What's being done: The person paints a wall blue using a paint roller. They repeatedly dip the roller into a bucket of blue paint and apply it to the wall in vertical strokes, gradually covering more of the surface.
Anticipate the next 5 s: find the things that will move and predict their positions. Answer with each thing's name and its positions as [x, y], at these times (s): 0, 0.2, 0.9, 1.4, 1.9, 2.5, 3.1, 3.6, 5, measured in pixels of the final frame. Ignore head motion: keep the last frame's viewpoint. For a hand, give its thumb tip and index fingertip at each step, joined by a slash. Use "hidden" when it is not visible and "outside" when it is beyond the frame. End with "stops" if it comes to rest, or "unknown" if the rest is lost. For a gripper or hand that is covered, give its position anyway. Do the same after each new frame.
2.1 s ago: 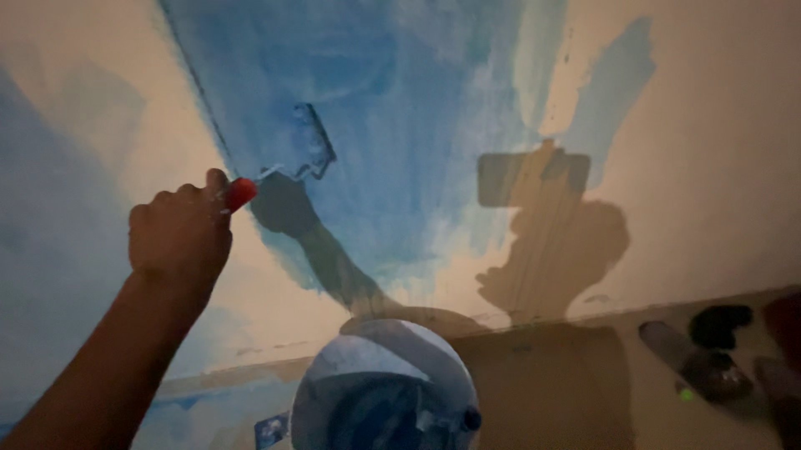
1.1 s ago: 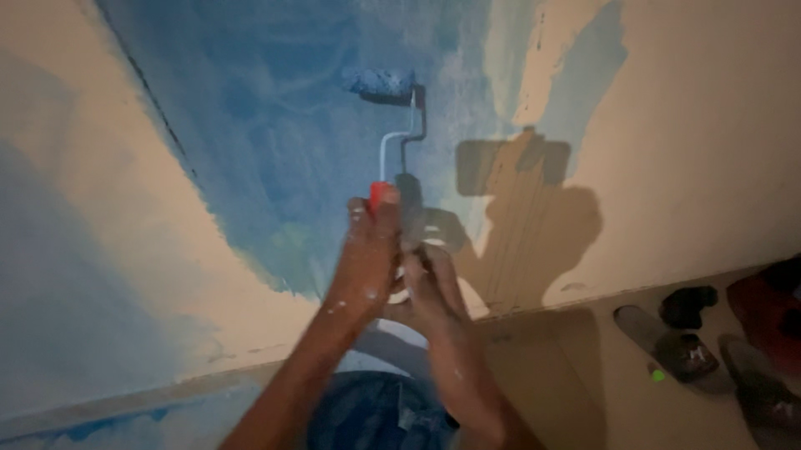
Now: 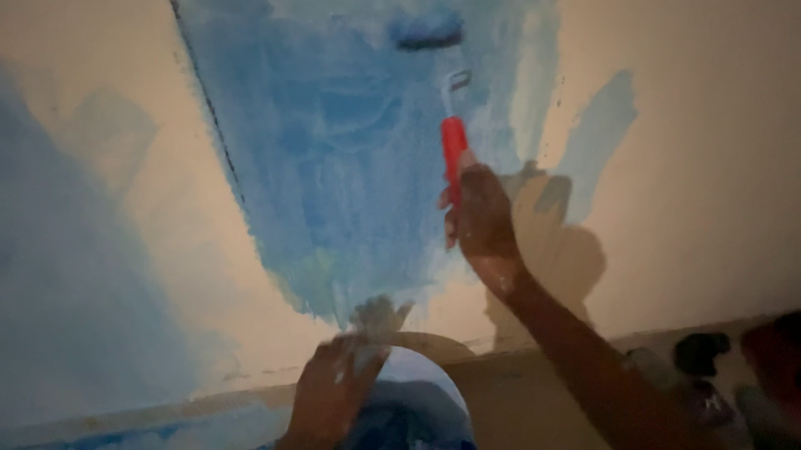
small paint roller with red handle: [448, 103] [462, 173] [444, 215] [448, 188] [466, 140] [463, 163] [467, 173] [484, 199] [475, 215]
left hand: [373, 364]/[381, 335] [344, 397]/[328, 382] [437, 371]/[424, 342] [447, 369]/[422, 340] [448, 374]/[419, 344] [451, 362]/[422, 327] [449, 371]/[420, 341] stops
right hand: [470, 172]/[450, 194] [476, 225]/[461, 229] [450, 255]/[435, 269] [448, 223]/[429, 232] [465, 189]/[449, 200] [461, 192]/[448, 224] [466, 204]/[449, 227] [486, 231]/[473, 247] [476, 261]/[462, 271]

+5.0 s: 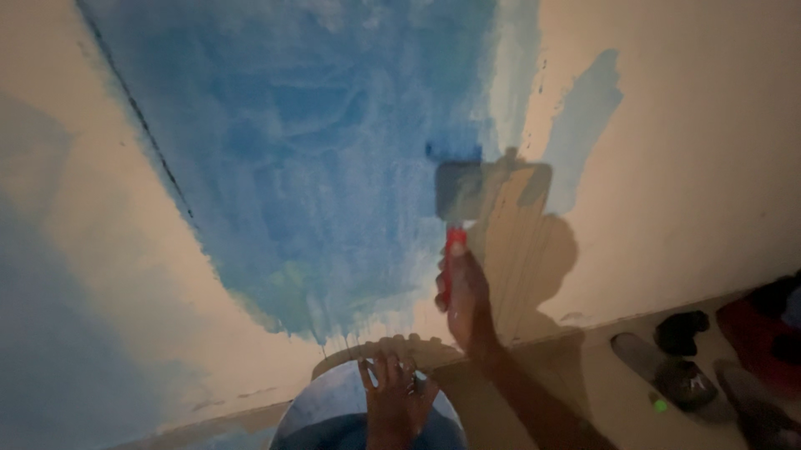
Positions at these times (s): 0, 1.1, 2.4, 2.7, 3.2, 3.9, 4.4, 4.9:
small paint roller with red handle: [456, 210] [440, 250] [426, 309] [430, 256] [426, 275] [419, 251] [408, 234] [410, 190]
left hand: [437, 378]/[405, 349] [430, 383]/[403, 362] [429, 384]/[401, 361] [432, 385]/[401, 361] [428, 383]/[399, 360] [422, 385]/[398, 359] [428, 390]/[405, 347] [438, 379]/[404, 339]
right hand: [459, 258]/[446, 269] [442, 295]/[426, 315] [432, 342]/[422, 372] [436, 305]/[424, 324] [433, 321]/[420, 336] [423, 303]/[411, 324] [403, 285]/[386, 300] [407, 237]/[397, 237]

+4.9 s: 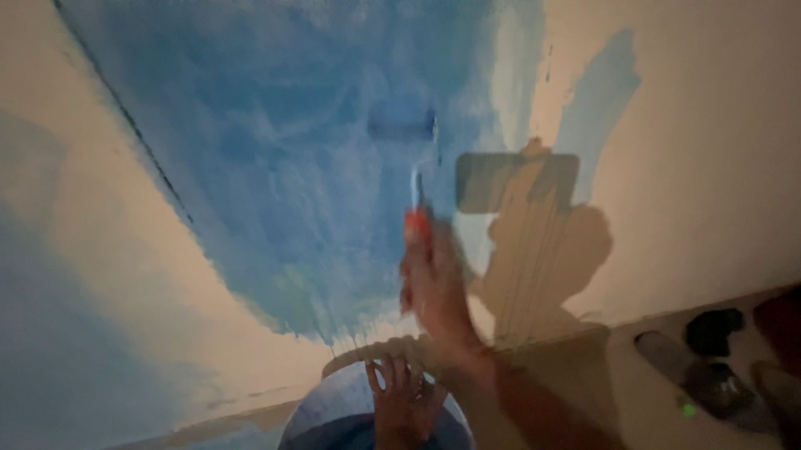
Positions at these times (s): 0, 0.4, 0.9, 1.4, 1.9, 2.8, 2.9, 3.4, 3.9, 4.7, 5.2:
small paint roller with red handle: [417, 188] [410, 170] [399, 118] [394, 111] [362, 126] [300, 69] [312, 130] [240, 91] [211, 90] [217, 169] [173, 92]
left hand: [451, 379]/[417, 339] [447, 387]/[419, 365] [451, 375]/[424, 341] [462, 366]/[428, 329] [462, 369]/[425, 338] [462, 368]/[426, 336] [459, 369]/[425, 336] [464, 363]/[425, 324] [465, 361]/[427, 323] [464, 363]/[429, 328] [463, 371]/[428, 334]
right hand: [413, 235]/[405, 236] [399, 205]/[395, 206] [395, 156]/[392, 163] [388, 156]/[390, 174] [356, 172]/[365, 184] [303, 136]/[321, 153] [309, 176]/[327, 185] [237, 162]/[268, 185] [211, 157]/[245, 187] [215, 231]/[241, 253] [182, 178]/[219, 200]

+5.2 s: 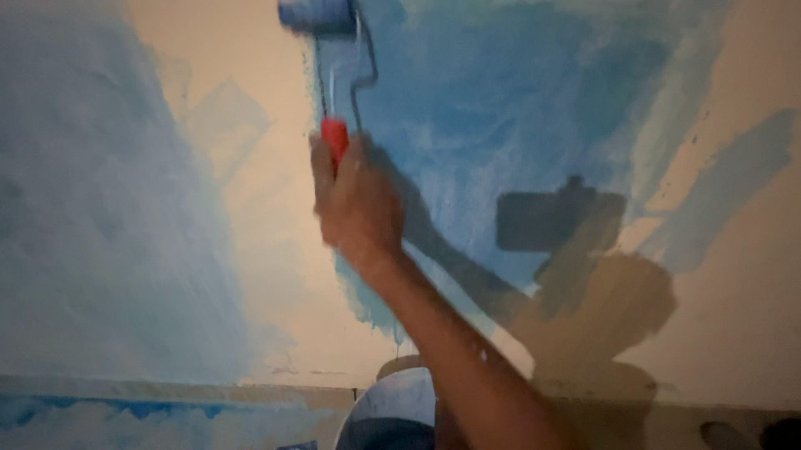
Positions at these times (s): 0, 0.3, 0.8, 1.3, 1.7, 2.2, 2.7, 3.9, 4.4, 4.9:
small paint roller with red handle: [332, 93] [429, 230] [561, 177] [578, 180] [595, 124] [622, 151] [640, 116] [626, 174] [590, 151] [604, 146]
left hand: [514, 406]/[483, 360] [514, 395]/[487, 356] [509, 402]/[477, 362] [505, 402]/[475, 363] [498, 413]/[467, 377] [488, 413]/[459, 376] [488, 413]/[459, 378] [537, 294]/[538, 285] [584, 209]/[589, 215] [600, 201]/[596, 203]
right hand: [320, 165]/[337, 190] [425, 262]/[419, 277] [556, 210]/[550, 205] [575, 215]/[558, 223] [572, 187]/[574, 173] [622, 205]/[597, 232] [637, 174]/[617, 196] [607, 224]/[594, 240] [559, 212]/[566, 208] [570, 210]/[570, 210]

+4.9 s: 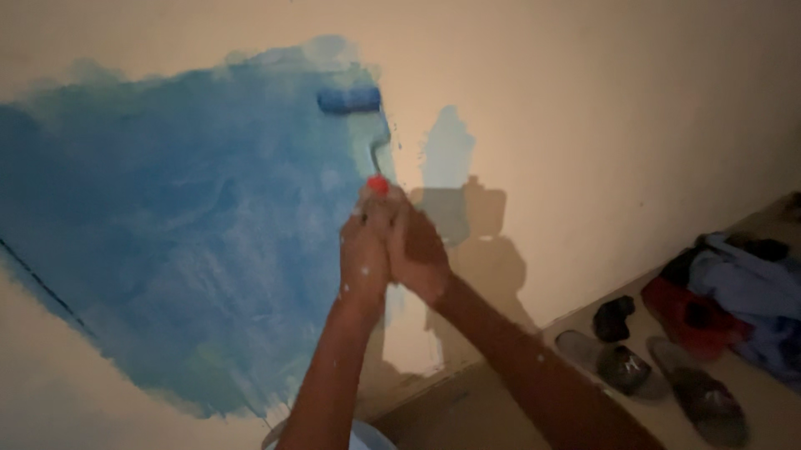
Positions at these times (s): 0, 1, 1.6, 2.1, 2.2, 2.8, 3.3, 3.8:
small paint roller with red handle: [374, 157] [376, 296] hidden hidden hidden hidden hidden [357, 339]
left hand: [384, 206]/[392, 206] [385, 361]/[390, 355] outside outside outside outside outside outside
right hand: [371, 220]/[378, 218] [390, 329]/[397, 343] outside outside outside outside outside [396, 374]/[392, 357]

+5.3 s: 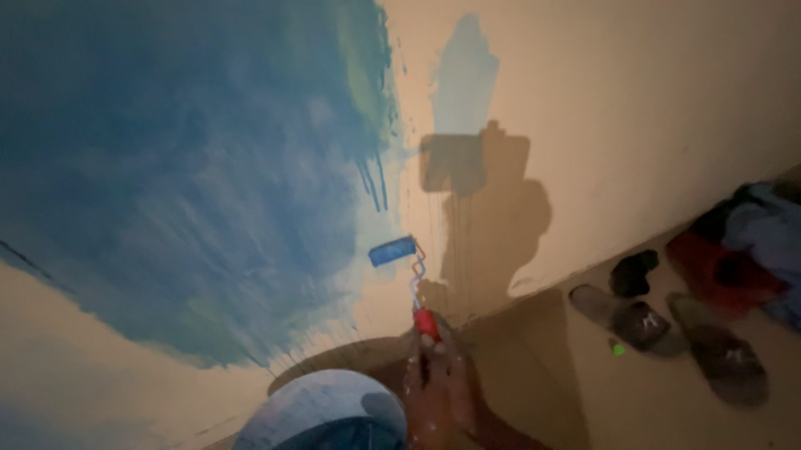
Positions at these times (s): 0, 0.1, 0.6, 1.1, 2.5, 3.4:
small paint roller with red handle: [416, 291] [412, 276] [399, 215] [384, 118] [350, 173] [418, 310]
left hand: [429, 330]/[414, 312] [425, 317]/[411, 299] [409, 270]/[394, 259] [396, 191]/[384, 174] [351, 240]/[354, 225] [433, 362]/[432, 366]
right hand: [431, 337]/[424, 318] [423, 322]/[417, 301] [402, 264]/[408, 233] [387, 196]/[404, 150] [352, 241]/[369, 201] [425, 364]/[423, 364]

